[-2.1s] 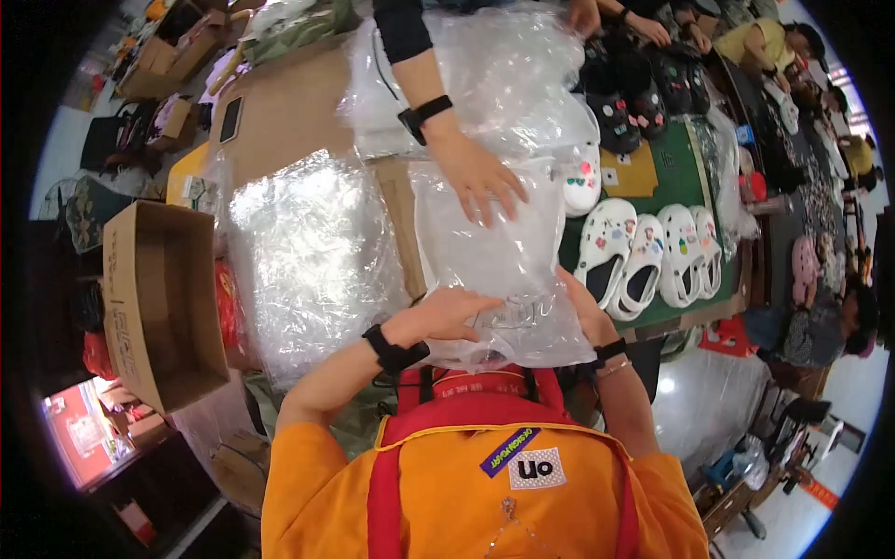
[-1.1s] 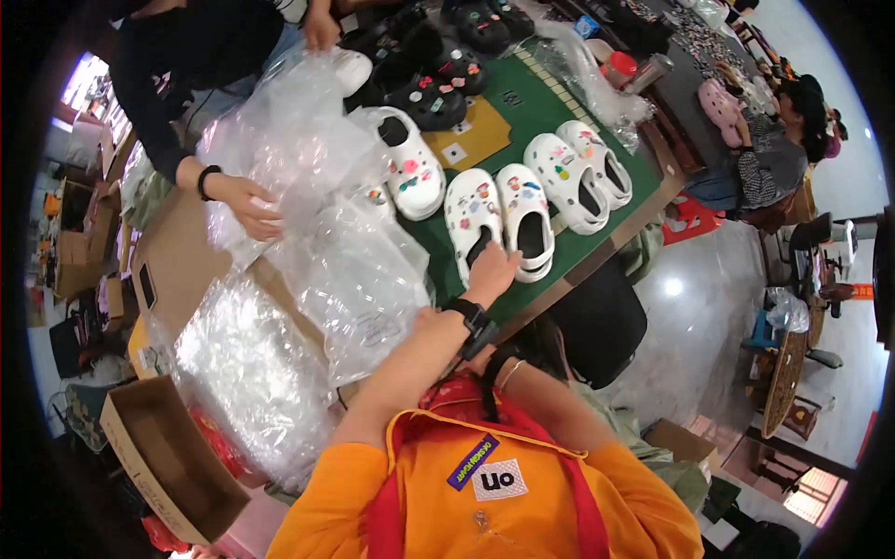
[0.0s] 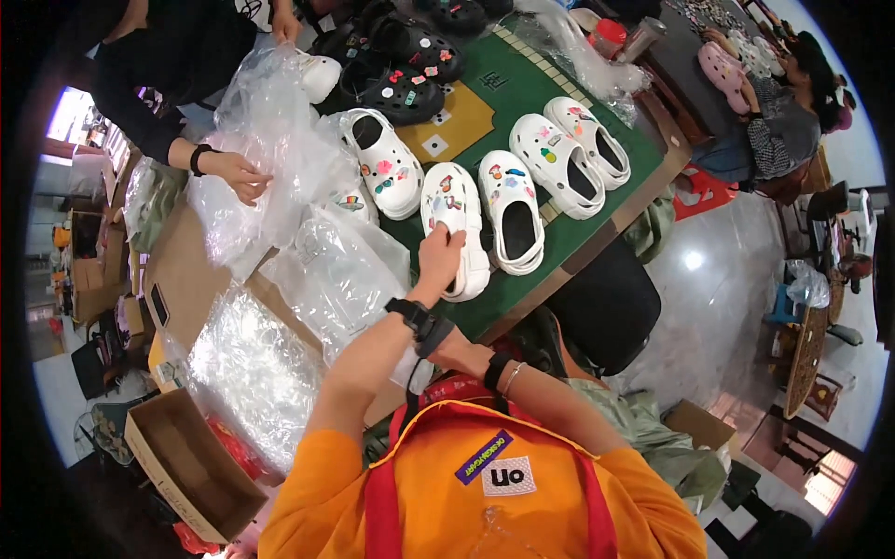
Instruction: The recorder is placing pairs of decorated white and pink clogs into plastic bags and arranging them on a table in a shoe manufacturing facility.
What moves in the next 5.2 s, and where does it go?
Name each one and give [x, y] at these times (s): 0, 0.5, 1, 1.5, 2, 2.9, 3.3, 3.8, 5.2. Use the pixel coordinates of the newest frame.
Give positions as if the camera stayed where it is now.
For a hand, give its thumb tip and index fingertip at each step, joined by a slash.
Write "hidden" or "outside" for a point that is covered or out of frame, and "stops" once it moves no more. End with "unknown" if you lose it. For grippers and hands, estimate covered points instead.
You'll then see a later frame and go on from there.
white clog with cartoon charms: [454, 228] [457, 207] [460, 204] [324, 168] [165, 375] [289, 387] [284, 398] [296, 402] [251, 391]
white clog with flower charms: [512, 212] [515, 209] [518, 210] [318, 288] [208, 449] [315, 416] [316, 411] [315, 396] [327, 339]
clear plastic bag: [340, 286] [345, 294] [348, 298] [392, 271] [307, 337] [311, 310] [320, 313] [317, 326] [320, 301]
left hand: [466, 232]/[454, 237] [515, 225]/[485, 217] [491, 218]/[479, 218] [316, 309]/[315, 292] [276, 442]/[274, 425] [300, 408]/[299, 389] [306, 398]/[303, 397] [318, 400]/[316, 399] [253, 412]/[252, 411]
right hand: [420, 340]/[414, 333] [423, 337]/[410, 333] [422, 337]/[410, 330] [365, 356]/[351, 342] [301, 315]/[281, 310] [333, 366]/[295, 351] [351, 393]/[315, 387] [363, 415]/[331, 422] [300, 383]/[280, 365]

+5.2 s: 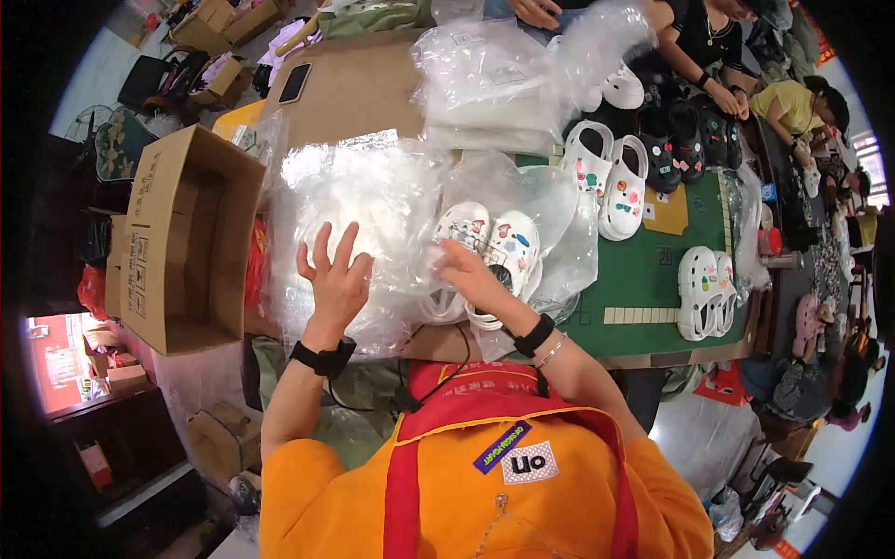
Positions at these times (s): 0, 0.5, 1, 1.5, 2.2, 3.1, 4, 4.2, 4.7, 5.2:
white clog with cartoon charms: [459, 245] [459, 245] [459, 245] [459, 245] [466, 203] [451, 206] [451, 236] [451, 236] [451, 236] [453, 228]
white clog with flower charms: [508, 263] [508, 263] [508, 263] [508, 263] [524, 228] [510, 222] [506, 244] stops
clear plastic bag: [496, 231] [487, 242] [493, 245] [489, 243] [500, 221] [480, 237] [476, 256] stops
left hand: [364, 263]/[366, 263] [368, 287]/[377, 265] [398, 286]/[405, 263] [419, 278]/[420, 275] [423, 192]/[421, 203] [377, 226]/[371, 233] [473, 310]/[469, 300] [482, 305]/[483, 290] [453, 308]/[453, 289] [443, 279]/[444, 268]
right hand: [448, 280]/[436, 249] [518, 320]/[531, 296] [516, 309]/[524, 302] [510, 317]/[518, 302] [569, 228]/[577, 220] [565, 268]/[570, 264] [509, 347]/[513, 341] [507, 347]/[508, 340] [507, 340]/[507, 334] [521, 341]/[520, 332]

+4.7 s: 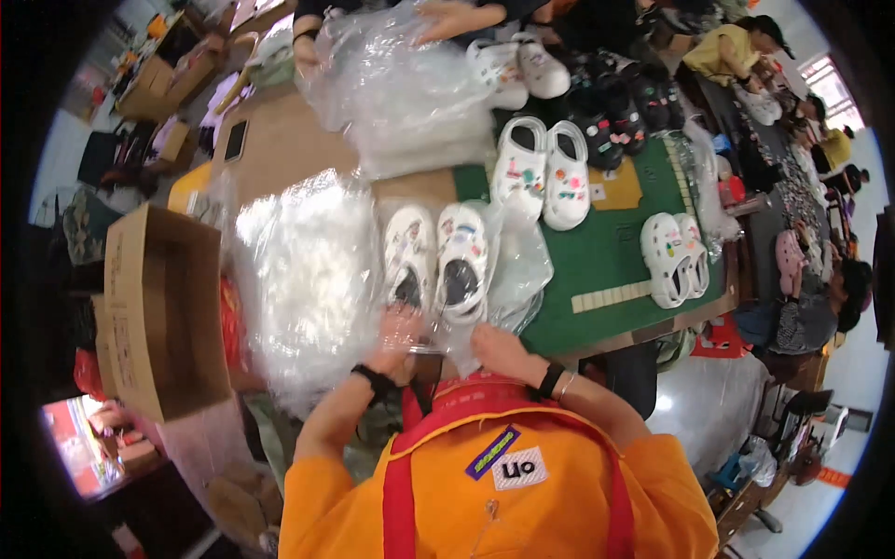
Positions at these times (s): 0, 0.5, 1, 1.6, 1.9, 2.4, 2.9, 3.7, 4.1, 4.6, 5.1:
clear plastic bag: [435, 279] [434, 273] [434, 272] [436, 270] [435, 271] [434, 272] [433, 277] [435, 262] [440, 266] [434, 269] [438, 258]
left hand: [422, 330]/[418, 311] [406, 304]/[405, 293] [422, 313]/[424, 288] [438, 305]/[426, 274] [436, 289]/[423, 265] [420, 286]/[417, 274] [405, 292]/[402, 267] [441, 297]/[439, 287] [432, 302]/[428, 281] [392, 345]/[396, 325] [418, 317]/[402, 293]
right hand: [480, 350]/[478, 345] [493, 349]/[491, 340] [473, 330]/[463, 303] [476, 330]/[474, 305] [473, 344]/[465, 330] [472, 331]/[466, 309] [471, 285]/[487, 260] [468, 293]/[488, 269] [478, 348]/[480, 321] [485, 328]/[486, 317] [437, 316]/[436, 292]

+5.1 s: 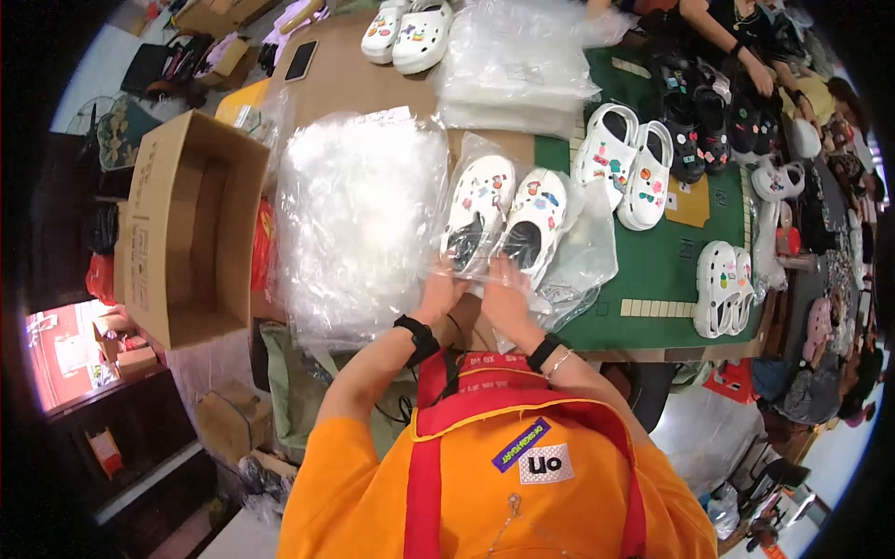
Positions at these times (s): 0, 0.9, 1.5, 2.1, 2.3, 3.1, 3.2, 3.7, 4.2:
white clog with cartoon charms: [477, 214] [480, 204] [479, 229] [505, 239] [485, 235] [488, 217] [487, 210] [471, 197] [483, 194]
white clog with flower charms: [533, 225] [543, 217] [539, 214] [531, 210] [522, 208] [524, 210] [524, 206] [521, 214] [534, 217]
left hand: [468, 279]/[457, 250] [481, 256]/[458, 237] [465, 245]/[457, 230] [473, 264]/[467, 248] [466, 261]/[461, 242] [482, 278]/[475, 232] [473, 271]/[469, 230] [458, 265]/[446, 243] [469, 273]/[474, 239]
right hand: [490, 283]/[494, 258] [543, 261]/[537, 236] [518, 269]/[523, 239] [492, 254]/[497, 229] [486, 257]/[494, 232] [487, 256]/[495, 229] [489, 258]/[493, 235] [497, 276]/[497, 270] [496, 293]/[491, 263]

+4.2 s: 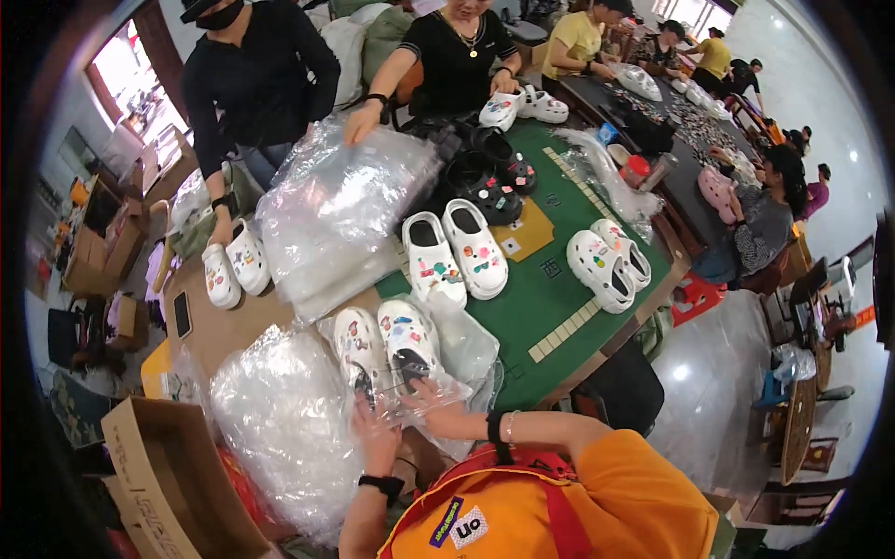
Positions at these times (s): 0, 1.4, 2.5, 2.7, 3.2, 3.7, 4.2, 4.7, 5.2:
white clog with flower charms: [413, 348] [410, 346] [410, 346] [410, 346] [410, 346] [410, 346] [410, 346] [410, 346] [412, 315]
clear plastic bag: [390, 370] [389, 378] [392, 377] [398, 374] [398, 371] [398, 373] [399, 377] [389, 371] [350, 372]
left hand: [397, 420]/[381, 395] [349, 438]/[347, 435] [342, 444]/[340, 436] [385, 432]/[384, 419] [484, 414]/[482, 409] [427, 423]/[427, 419] [359, 448]/[356, 445] [369, 421]/[366, 414] [297, 359]/[289, 344]
right hand: [426, 421]/[406, 403] [478, 405]/[477, 404] [487, 404]/[493, 410] [488, 404]/[495, 410] [485, 408]/[491, 410] [496, 388]/[510, 392] [498, 387]/[505, 393] [457, 381]/[460, 390] [463, 280]/[432, 279]

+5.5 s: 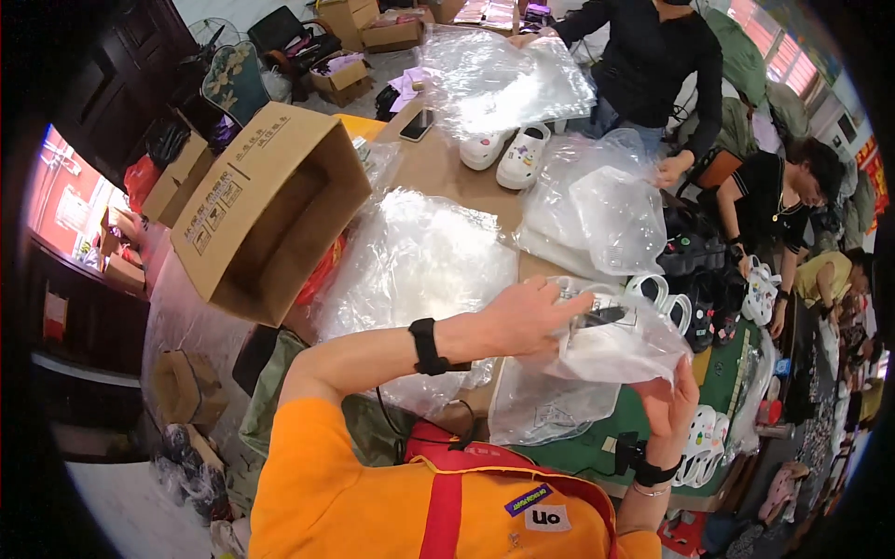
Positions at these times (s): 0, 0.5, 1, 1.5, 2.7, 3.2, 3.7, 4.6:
white clog with cartoon charms: [601, 310] [533, 255] [445, 115] [408, 173] [419, 176] stops
white clog with flower charms: [625, 342] [580, 262] [482, 101] [448, 165] [456, 171] stops
clear plastic bag: [615, 333] [573, 247] [466, 110] [436, 174] stops
clear plastic bag: [550, 398] [550, 398] [550, 398] [550, 398] [538, 376] [535, 366] [538, 357] [537, 369]
left hand: [556, 335]/[589, 298] [560, 195]/[563, 184] [442, 94]/[441, 91] [443, 196]/[443, 193] [434, 310]/[437, 283] [512, 436]/[542, 408] [514, 420]/[527, 409] [519, 410]/[513, 405]
right hand: [690, 355]/[666, 330] [694, 297]/[672, 281] [621, 360]/[613, 357] [606, 377]/[599, 377] [578, 426]/[590, 419] [586, 404]/[580, 413] [586, 441]/[596, 415] [564, 436]/[573, 432]

